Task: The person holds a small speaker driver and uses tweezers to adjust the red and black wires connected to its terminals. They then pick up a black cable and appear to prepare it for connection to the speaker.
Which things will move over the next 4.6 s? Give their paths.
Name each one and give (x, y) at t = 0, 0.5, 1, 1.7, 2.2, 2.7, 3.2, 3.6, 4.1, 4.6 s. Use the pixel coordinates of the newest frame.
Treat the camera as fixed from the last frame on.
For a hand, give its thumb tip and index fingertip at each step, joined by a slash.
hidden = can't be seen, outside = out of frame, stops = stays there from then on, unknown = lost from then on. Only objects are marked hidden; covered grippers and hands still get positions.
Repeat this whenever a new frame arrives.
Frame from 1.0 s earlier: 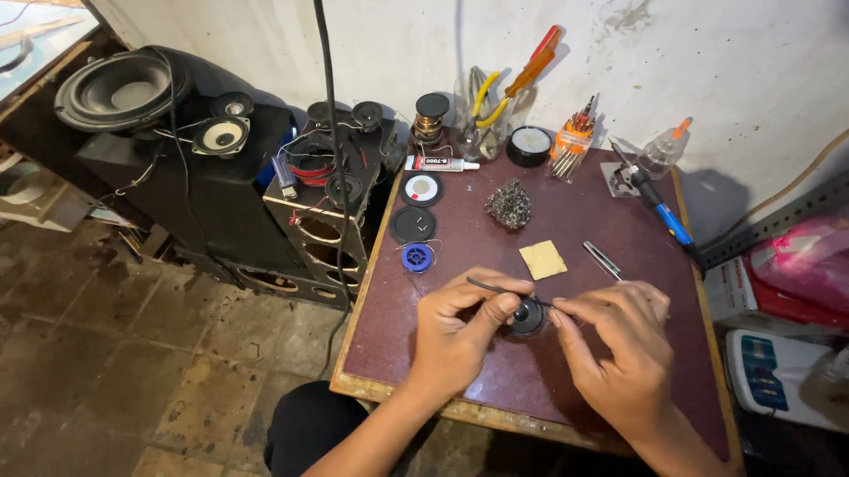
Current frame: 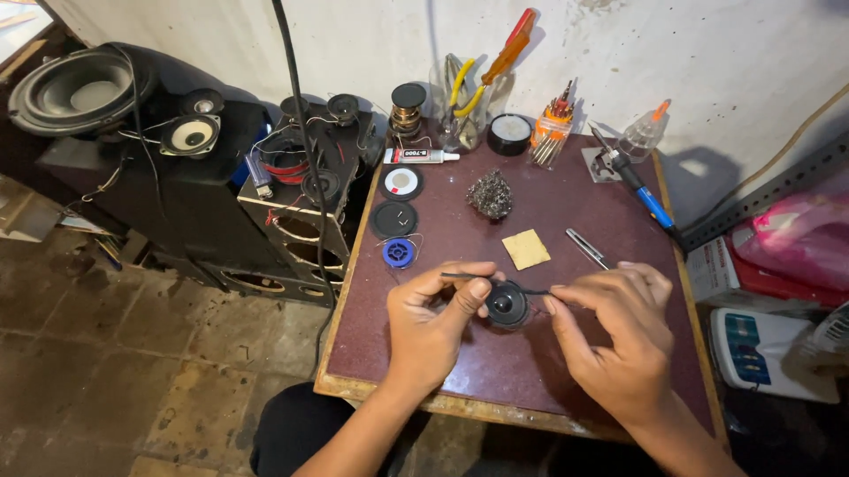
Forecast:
thin black cable with white end: (511, 286) (520, 297) (512, 322) (514, 296) (521, 297) (554, 315) (507, 248) (504, 245) stops
slim silver metal cutter: (598, 258) (598, 258) (598, 258) (598, 258) (598, 258) (598, 258) (602, 261) (601, 247) (572, 269) (540, 293)
left hand: (485, 282)/(492, 269) (509, 300)/(515, 291) (510, 306)/(513, 323) (495, 288)/(505, 283) (509, 297)/(520, 290) (541, 333)/(550, 329) (501, 291)/(499, 268) stops
right hand: (549, 295)/(556, 297) (535, 307)/(537, 306) (528, 336)/(527, 337) (546, 308)/(547, 297) (552, 299)/(554, 295) (591, 283)/(563, 287) (612, 272)/(614, 258) (608, 264)/(614, 254) (571, 296)/(556, 264) (548, 302)/(542, 328)

